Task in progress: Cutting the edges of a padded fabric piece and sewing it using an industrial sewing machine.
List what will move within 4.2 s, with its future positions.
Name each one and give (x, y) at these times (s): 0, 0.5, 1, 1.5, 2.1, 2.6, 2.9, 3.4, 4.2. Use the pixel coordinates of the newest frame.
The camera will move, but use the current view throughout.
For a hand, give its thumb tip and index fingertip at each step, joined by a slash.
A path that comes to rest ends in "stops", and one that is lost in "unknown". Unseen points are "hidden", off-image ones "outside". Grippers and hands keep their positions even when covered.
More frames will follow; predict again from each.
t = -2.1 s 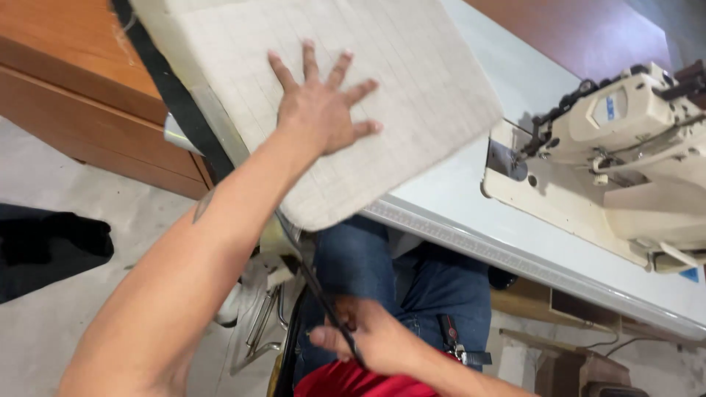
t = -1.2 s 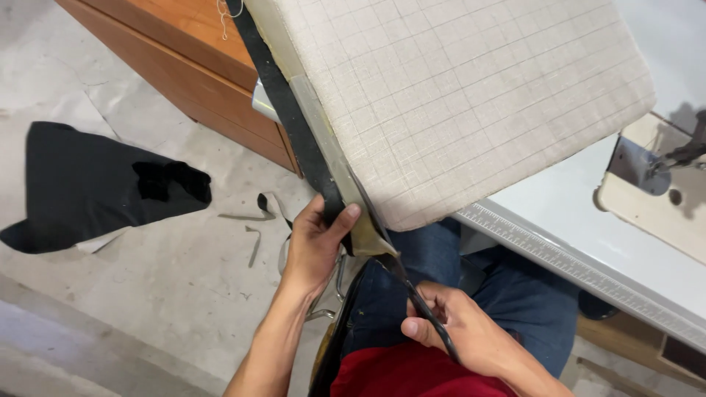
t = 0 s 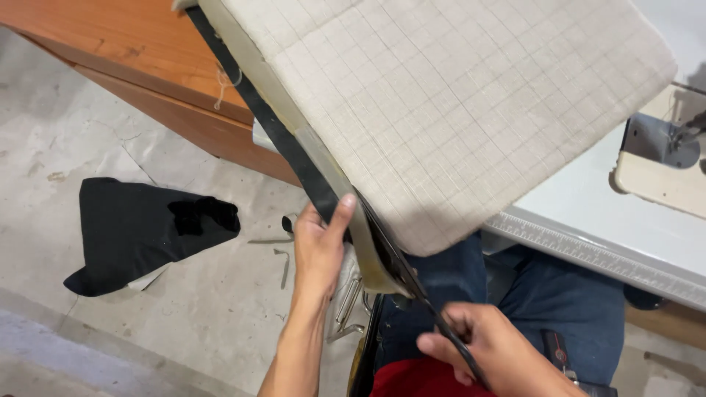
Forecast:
beige checked padded fabric piece: (447, 94) (429, 93) (432, 86) (418, 65) (429, 60) (443, 44) (460, 36) (471, 32) (473, 12)
large black scissors: (417, 287) (415, 285) (417, 283) (413, 281) (410, 269) (417, 244) (427, 224) (418, 224) (395, 192)
black and olive fabric edge strip: (303, 154) (305, 180) (302, 169) (263, 135) (271, 138) (275, 108) (292, 106) (285, 94) (273, 76)
left hand: (348, 199)/(353, 194) (370, 234)/(375, 225) (370, 233)/(376, 229) (335, 194)/(339, 184) (351, 214)/(354, 202) (329, 167)/(334, 161) (349, 179)/(354, 174) (328, 153)/(277, 134) (335, 146)/(307, 131)
right hand: (419, 337)/(449, 355) (410, 322)/(449, 333) (410, 323)/(445, 335) (419, 328)/(458, 341) (407, 307)/(439, 320) (430, 296)/(471, 311) (423, 259)/(458, 285) (431, 267)/(463, 285) (391, 228)/(438, 241)

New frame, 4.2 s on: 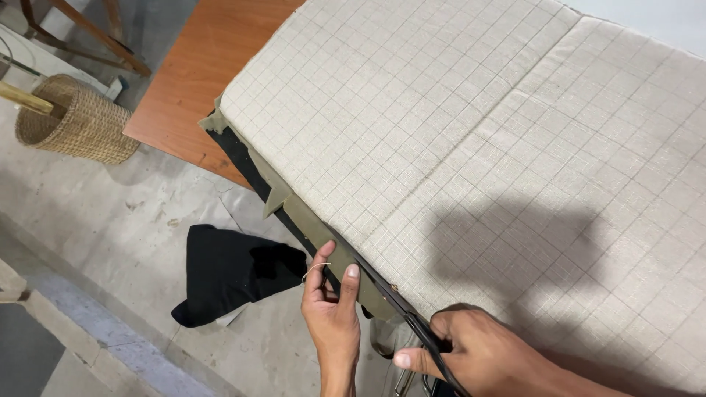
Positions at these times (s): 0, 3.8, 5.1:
beige checked padded fabric piece: (474, 154) (452, 212) (458, 193)
large black scissors: (410, 314) (512, 353) (456, 339)
black and olive fabric edge strip: (298, 221) (304, 303) (297, 277)
left hand: (355, 266)/(335, 246) (361, 322)/(333, 322) (336, 291)/(312, 285)
right hand: (401, 357)/(455, 370) (582, 395)/outside (482, 383)/(530, 396)

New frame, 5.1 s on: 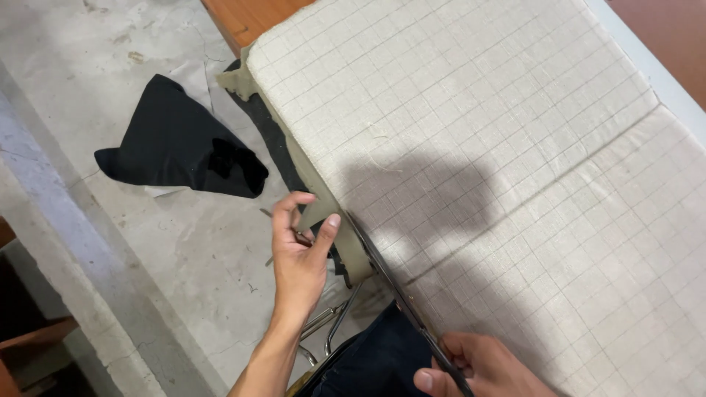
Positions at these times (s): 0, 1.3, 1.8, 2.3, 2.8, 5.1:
beige checked padded fabric piece: (518, 198) (517, 169) (513, 160) (512, 151) (506, 150) (562, 58)
large black scissors: (414, 314) (389, 267) (376, 251) (367, 233) (349, 214) hidden
black and olive fabric edge strip: (303, 182) (276, 163) (264, 156) (247, 144) (238, 143) (339, 169)
left hand: (336, 219)/(313, 198) (327, 202)/(307, 174) (325, 198)/(302, 173) (302, 167)/(285, 146) (299, 170)/(280, 151) (540, 110)/(510, 52)
right hand: (424, 362)/(449, 386) (384, 301)/(425, 328) (368, 281)/(409, 302) (364, 266)/(400, 284) (345, 241)/(384, 264) unknown

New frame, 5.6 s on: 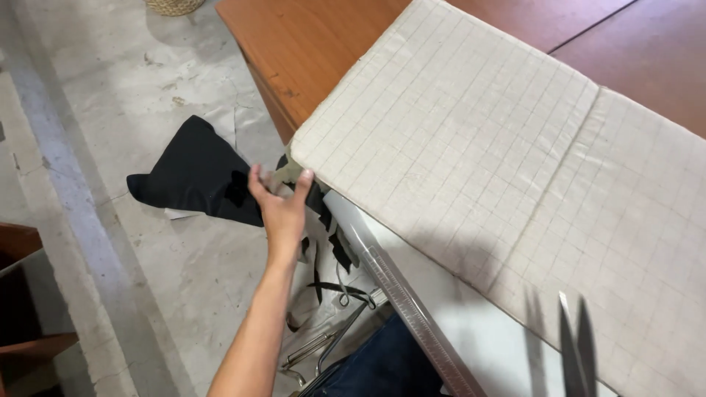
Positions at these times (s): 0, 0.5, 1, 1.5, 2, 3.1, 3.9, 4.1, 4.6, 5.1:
large black scissors: hidden (428, 310) (416, 270) (376, 247) (371, 247) (364, 279) (335, 277) (330, 283) (318, 282) (315, 289)
black and olive fabric edge strip: (314, 204) (259, 190) (269, 201) (272, 212) (265, 212) (256, 221) (241, 236) (240, 237) (256, 237) (263, 241)
left hand: (307, 173)/(260, 165) (311, 184)/(319, 201) (317, 205)/(311, 231) (305, 202)/(315, 219) (299, 203)/(313, 219) (282, 206)/(293, 211) (277, 221)/(286, 230) (276, 221)/(286, 228) (281, 218)/(291, 214) (279, 219)/(291, 221)

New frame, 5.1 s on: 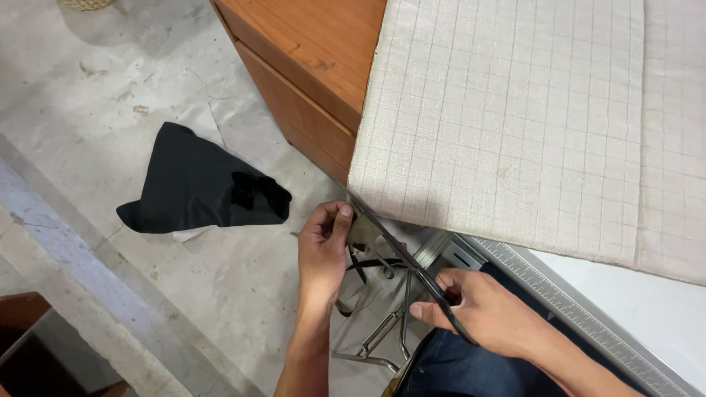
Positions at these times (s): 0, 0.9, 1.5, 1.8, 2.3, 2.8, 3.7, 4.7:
large black scissors: (417, 270) (402, 265) (377, 280) (374, 277) (366, 283) (388, 318) (391, 291) (370, 276)
black and olive fabric edge strip: (362, 234) (358, 234) (351, 242) (349, 243) (350, 243) (289, 263) (329, 289) (329, 289)
left hand: (347, 208)/(354, 208) (344, 209)/(351, 209) (345, 211)/(351, 213) (344, 212)/(349, 212) (346, 211)/(351, 212) (237, 252)/(233, 246) (344, 193)/(344, 196) (338, 196)/(338, 201)
right hand: (410, 307)/(457, 319) (410, 307)/(426, 317) (374, 321)/(386, 336) (369, 320)/(381, 337) (360, 323)/(368, 342) (397, 374)/(417, 390) (384, 328)/(406, 352) (361, 306)/(382, 330)

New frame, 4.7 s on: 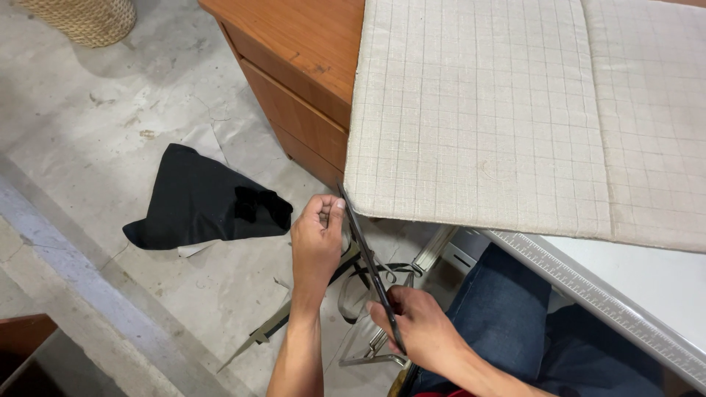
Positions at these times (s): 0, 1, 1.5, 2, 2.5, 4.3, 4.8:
beige checked padded fabric piece: (557, 116) (574, 109) outside (684, 131) (620, 163) hidden (544, 199)
large black scissors: (375, 276) outside outside outside outside outside hidden
left hand: (341, 201)/(341, 207) (607, 171)/(602, 101) (699, 193)/outside unknown
right hand: (368, 305)/(390, 327) outside outside outside outside outside unknown

